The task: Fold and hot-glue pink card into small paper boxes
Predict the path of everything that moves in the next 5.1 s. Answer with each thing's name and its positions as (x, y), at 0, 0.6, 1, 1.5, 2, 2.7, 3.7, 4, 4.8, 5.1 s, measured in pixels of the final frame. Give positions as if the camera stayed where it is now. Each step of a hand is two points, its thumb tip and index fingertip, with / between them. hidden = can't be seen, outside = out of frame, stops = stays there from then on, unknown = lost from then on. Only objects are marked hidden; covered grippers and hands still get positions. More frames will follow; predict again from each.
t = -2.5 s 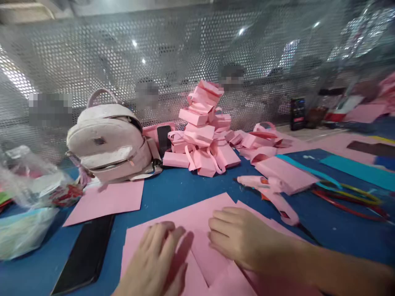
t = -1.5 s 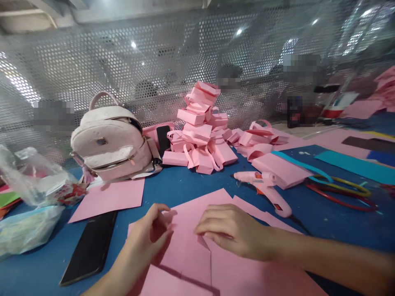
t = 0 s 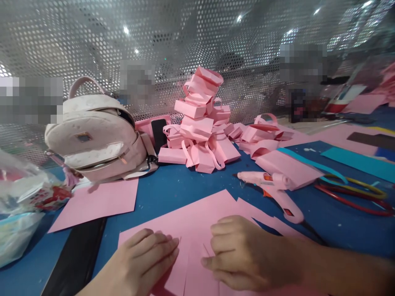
folded pink card box blank: (193, 275) (183, 285) (179, 284) (179, 288) (179, 282) (182, 286) (183, 294) outside (211, 281) (212, 284)
left hand: (165, 272)/(184, 251) (168, 236)/(172, 246) (167, 230)/(168, 240) (169, 246)/(179, 244) (163, 261)/(181, 246) (146, 264)/(177, 248) (146, 280)/(171, 276) outside outside/(196, 263) outside/(193, 254)
right hand: (210, 274)/(207, 268) (203, 274)/(188, 255) (202, 288)/(180, 249) (203, 288)/(178, 249) (209, 252)/(191, 249) (205, 266)/(190, 260) (212, 257)/(199, 243) (208, 239)/(207, 249) stops

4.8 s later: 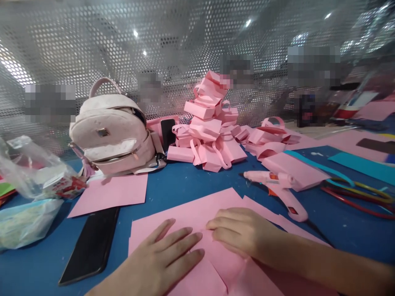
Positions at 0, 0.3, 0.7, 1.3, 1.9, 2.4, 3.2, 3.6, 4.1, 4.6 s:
folded pink card box blank: (219, 267) (220, 269) (219, 269) (221, 269) (234, 275) (231, 276) (221, 262) (203, 260) (204, 260) (205, 265)
left hand: (189, 288)/(204, 251) (190, 295)/(202, 243) (187, 276)/(202, 249) (185, 278)/(204, 254) (191, 283)/(209, 260) (202, 259)/(197, 249) (208, 223)/(204, 226) (196, 226)/(194, 215) (205, 233)/(190, 221) (204, 238)/(212, 238)
right hand: (218, 232)/(214, 241) (219, 231)/(215, 242) (219, 235)/(216, 245) (221, 241)/(213, 243) (278, 246)/(255, 246) (297, 238)/(299, 246) (212, 210)/(228, 223) (211, 224)/(236, 248) (212, 223)/(235, 246) (215, 240)/(211, 234)

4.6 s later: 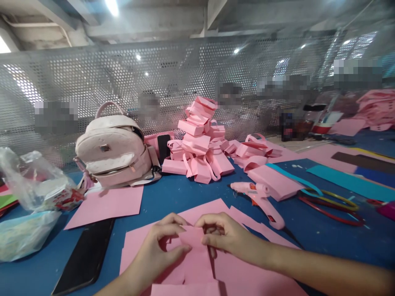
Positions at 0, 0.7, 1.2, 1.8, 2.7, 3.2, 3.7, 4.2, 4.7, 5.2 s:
folded pink card box blank: (188, 266) (185, 270) (183, 276) (184, 266) (184, 259) (183, 258) (185, 264) (187, 267) (190, 268) (191, 273)
left hand: (190, 243)/(196, 242) (193, 246)/(191, 253) (192, 248)/(192, 252) (186, 230)/(181, 242) (180, 224)/(183, 229) (183, 226)/(186, 230) (184, 231)/(188, 238) (180, 236)/(175, 250) (182, 239)/(181, 252) (188, 249)/(187, 262)
right hand: (196, 241)/(196, 239) (203, 257)/(199, 235) (200, 241)/(203, 239) (202, 226)/(196, 220) (200, 240)/(186, 218) (200, 240)/(186, 224) (192, 239)/(190, 234) (194, 236)/(194, 236) (194, 227)/(195, 229) (191, 239)/(194, 242)

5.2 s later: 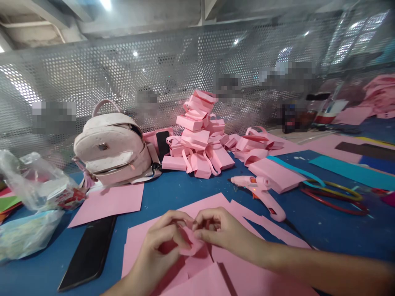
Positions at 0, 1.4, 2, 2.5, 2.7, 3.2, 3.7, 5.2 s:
left hand: (188, 243)/(187, 256) (195, 253)/(194, 244) (189, 227)/(187, 236) (190, 230)/(188, 240) (191, 231)/(188, 240) (190, 233)/(189, 242) (179, 217)/(177, 227) (188, 237)/(193, 240)
right hand: (191, 234)/(194, 236) (190, 232)/(198, 236) (194, 227)/(196, 231) (193, 234)/(196, 237) (194, 232)/(197, 237) (196, 237)/(197, 236) (192, 230)/(199, 235) (196, 241)/(197, 239)

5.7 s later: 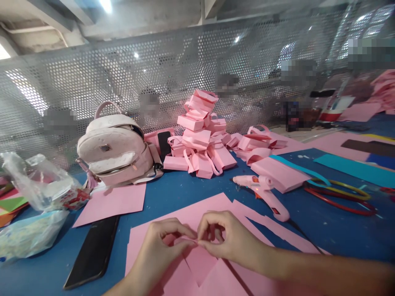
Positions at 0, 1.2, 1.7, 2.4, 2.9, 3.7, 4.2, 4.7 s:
folded pink card box blank: (201, 270) (198, 273) (199, 273) (196, 265) (197, 237) (203, 264) (203, 275) (199, 263)
left hand: (194, 240)/(198, 242) (189, 236)/(185, 249) (193, 240)/(194, 249) (183, 210)/(191, 228) (173, 205)/(175, 224) (182, 218)/(179, 239) (195, 231)/(197, 248) (196, 235)/(188, 246)
right hand: (200, 245)/(200, 244) (198, 246)/(200, 248) (199, 244)/(204, 247) (200, 234)/(213, 239) (202, 209)/(206, 213) (201, 223)/(194, 209) (193, 243)/(201, 236) (199, 230)/(187, 234)

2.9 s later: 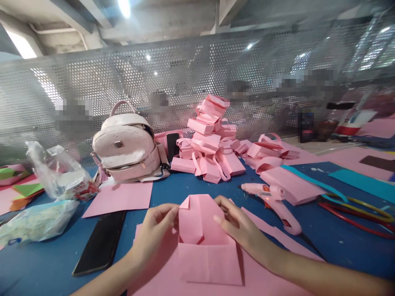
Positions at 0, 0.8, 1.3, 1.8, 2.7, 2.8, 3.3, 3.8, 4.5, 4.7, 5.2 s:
folded pink card box blank: (206, 240) (210, 268) (210, 278) (207, 266) (209, 275) (209, 275) (209, 276) (208, 274) (209, 274) (211, 276) (212, 278)
left hand: (183, 206)/(183, 225) (191, 219)/(186, 241) (204, 233)/(203, 252) (205, 237)/(195, 248) (211, 250)/(194, 260) (211, 250)/(195, 260) (211, 250)/(200, 265) (204, 236)/(198, 259) (207, 233)/(188, 257) (208, 237)/(196, 259) (208, 242)/(200, 264)
right hand: (211, 212)/(214, 217) (210, 227)/(202, 212) (202, 246)/(209, 240) (208, 233)/(195, 236) (203, 232)/(205, 238) (203, 233)/(200, 239) (205, 235)/(205, 243) (203, 241)/(203, 242) (209, 229)/(203, 238) (203, 236)/(212, 245) (205, 243)/(217, 245)

